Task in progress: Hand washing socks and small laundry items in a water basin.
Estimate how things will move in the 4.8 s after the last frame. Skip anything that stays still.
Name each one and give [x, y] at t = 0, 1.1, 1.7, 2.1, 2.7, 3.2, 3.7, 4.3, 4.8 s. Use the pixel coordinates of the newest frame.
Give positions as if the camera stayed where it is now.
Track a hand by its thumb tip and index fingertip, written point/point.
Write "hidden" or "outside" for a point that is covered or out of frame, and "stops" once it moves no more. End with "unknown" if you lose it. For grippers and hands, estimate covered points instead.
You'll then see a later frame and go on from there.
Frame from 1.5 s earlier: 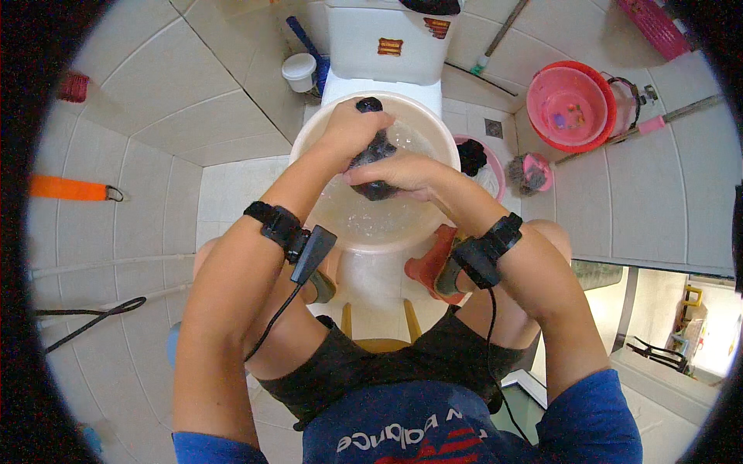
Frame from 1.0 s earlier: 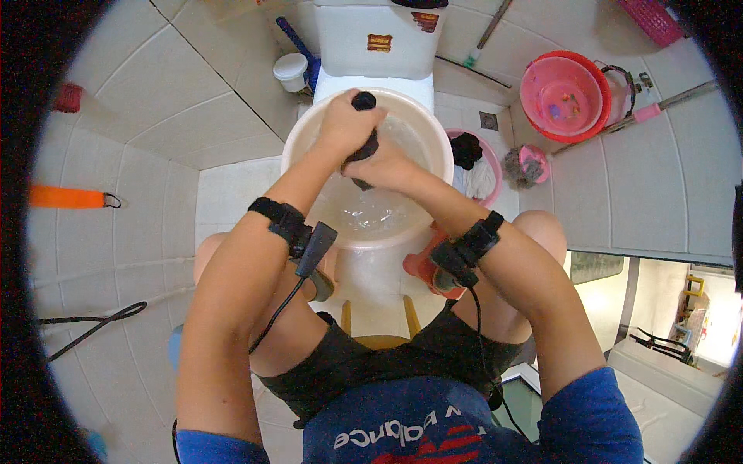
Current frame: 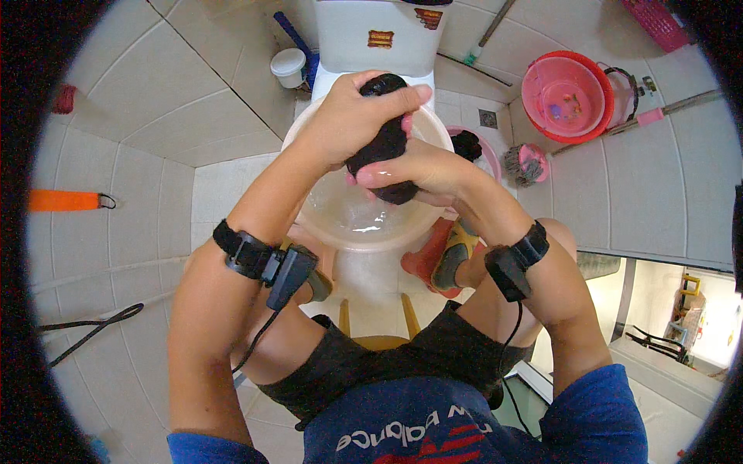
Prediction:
black sock bundle: [382, 137] [352, 123] [324, 129] [326, 124] [472, 123] [460, 198] stops
dark gray and blue socks: outside outside outside outside outside outside outside outside [463, 25]
left hand: [428, 103]/[416, 112] [355, 58]/[354, 74] [369, 67]/[360, 96] [363, 66]/[362, 87] [364, 106]/[344, 83] [351, 139]/[343, 114] [361, 169]/[365, 157] [342, 167]/[343, 155] [325, 145]/[321, 126]
right hand: [360, 173]/[345, 165] [360, 127]/[359, 112] [334, 172]/[336, 158] [335, 164]/[336, 153] [483, 133]/[514, 109] [443, 115]/[461, 81] outside outside outside

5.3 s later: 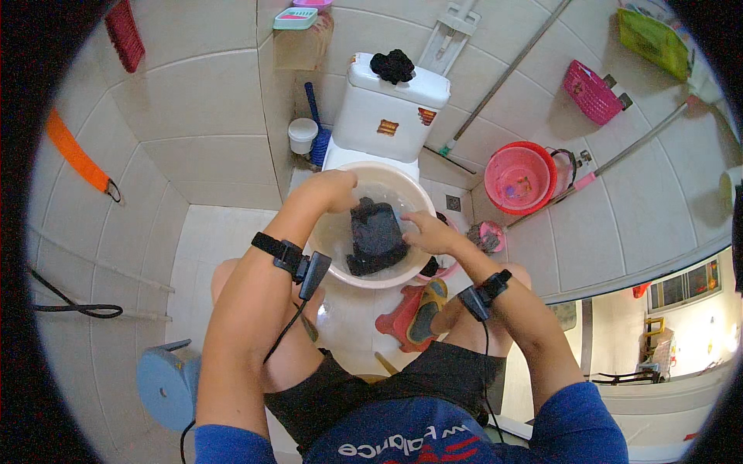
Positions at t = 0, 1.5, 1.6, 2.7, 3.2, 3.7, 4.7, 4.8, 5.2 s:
dark gray and blue socks: [375, 237] [365, 242] [359, 242] [363, 234] [366, 232] [348, 237] [356, 243] [338, 237] [361, 237]
left hand: [355, 205]/[350, 189] [354, 227]/[353, 223] [351, 231]/[349, 226] [360, 222]/[367, 227] [356, 219]/[361, 217] [339, 222]/[345, 226] [352, 220]/[363, 228] [335, 216]/[349, 223] [350, 223]/[358, 225]
right hand: [403, 241]/[399, 219] [378, 232]/[383, 222] [375, 239]/[380, 227] [374, 236]/[383, 230] [382, 210]/[385, 214] [357, 227]/[359, 220] [357, 233]/[361, 228] [342, 223]/[342, 216] [377, 212]/[384, 205]

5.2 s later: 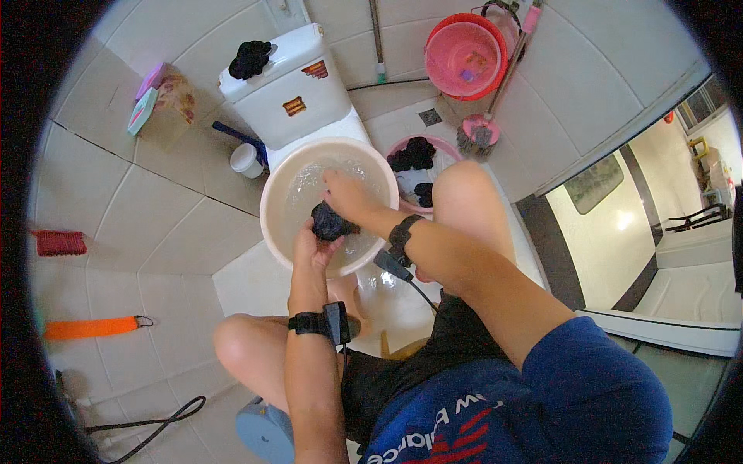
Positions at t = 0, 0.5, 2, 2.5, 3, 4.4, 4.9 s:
dark gray and blue socks: [331, 222] [318, 215] [305, 194] [300, 192] [303, 186] [312, 180] [328, 171]
left hand: [313, 217]/[323, 212] [309, 212]/[325, 208] [282, 172]/[300, 167] [278, 178]/[303, 172] [279, 170]/[293, 169] [288, 154]/[301, 149] [334, 163]/[330, 146]
right hand: [324, 193]/[327, 182] [318, 219]/[317, 203] [297, 158]/[287, 180] [289, 161]/[290, 170] [301, 169]/[298, 164] [308, 154]/[296, 165] [332, 124]/[305, 147]

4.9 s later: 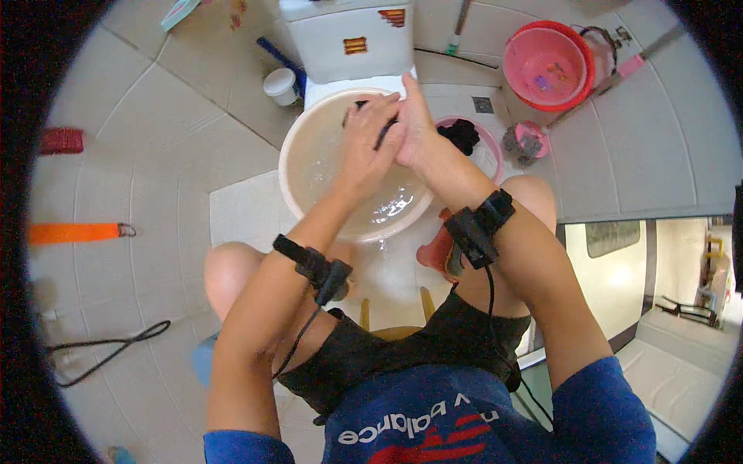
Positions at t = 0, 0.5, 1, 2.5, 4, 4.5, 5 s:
dark gray and blue socks: [381, 128] [360, 166] [350, 164] [352, 166] [346, 164] [348, 162] [339, 149]
left hand: [393, 122]/[393, 102] [344, 97]/[360, 111] [338, 119]/[347, 130] [324, 168]/[317, 156] [311, 164]/[302, 150] [342, 185]/[338, 180] [324, 127]/[340, 121]
right hand: [403, 78]/[362, 92] [358, 109]/[342, 124] [355, 163]/[360, 159] [374, 154]/[371, 144] [380, 139]/[377, 125] [353, 186]/[348, 169] [343, 127]/[341, 121]

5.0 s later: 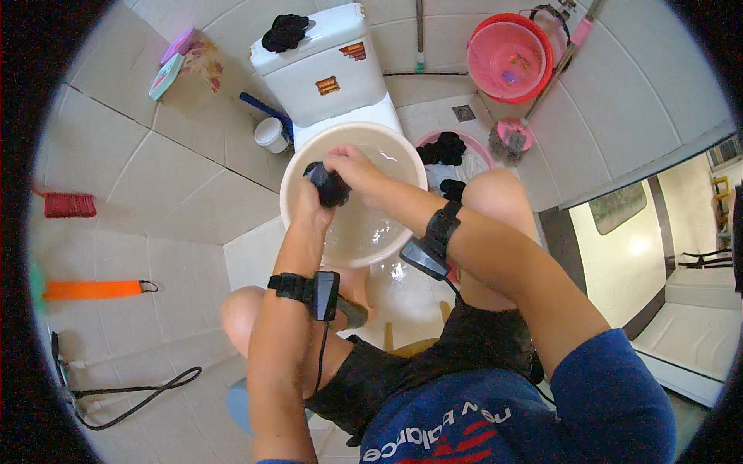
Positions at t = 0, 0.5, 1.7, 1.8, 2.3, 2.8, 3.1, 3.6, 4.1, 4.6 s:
dark gray and blue socks: [329, 184] [329, 153] [328, 170] [351, 136] [342, 173] [335, 202] [345, 216] [319, 205] [347, 201] [321, 210]
left hand: [312, 167]/[325, 159] [316, 128]/[338, 129] [314, 132]/[321, 126] [347, 139]/[345, 126] [310, 134]/[326, 145] [305, 168]/[319, 174] [335, 201]/[333, 197] [313, 189]/[335, 192] [336, 214]/[331, 208] [311, 178]/[334, 182]
right hand: [327, 164]/[326, 159] [333, 139]/[328, 132] [326, 132]/[309, 148] [355, 106]/[325, 128] [321, 149]/[319, 180] [336, 188]/[334, 177] [348, 198]/[347, 188] [315, 200]/[321, 196] [365, 196]/[363, 184] [310, 191]/[307, 185]

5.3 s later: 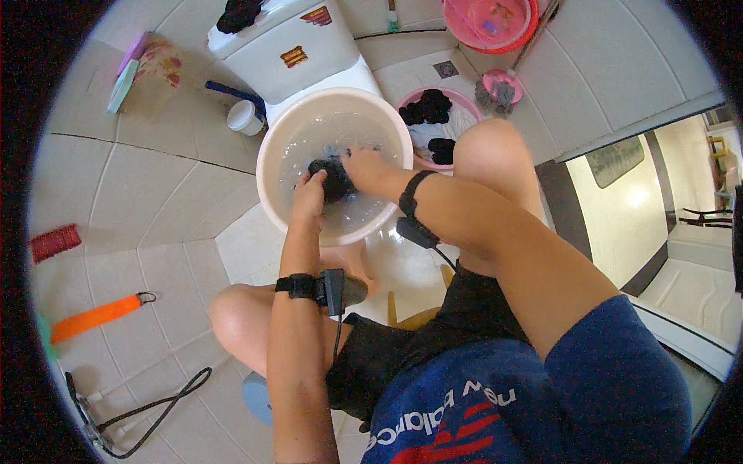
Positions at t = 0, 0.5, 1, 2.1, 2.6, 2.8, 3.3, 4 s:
dark gray and blue socks: [333, 179] [319, 165] [308, 151] [303, 114] [293, 150] [290, 162] [328, 166] [327, 181]
left hand: [316, 173]/[317, 172] [299, 151]/[319, 141] [290, 146]/[310, 141] [307, 115]/[304, 104] [274, 111]/[291, 117] [264, 123]/[284, 126] [313, 162]/[303, 162] [334, 195]/[324, 179]
right hand: [351, 178]/[347, 166] [313, 141]/[325, 135] [298, 120]/[302, 126] [305, 86]/[277, 113] [287, 114]/[287, 151] [275, 134]/[292, 165] [337, 144]/[345, 137] [346, 185]/[347, 182]

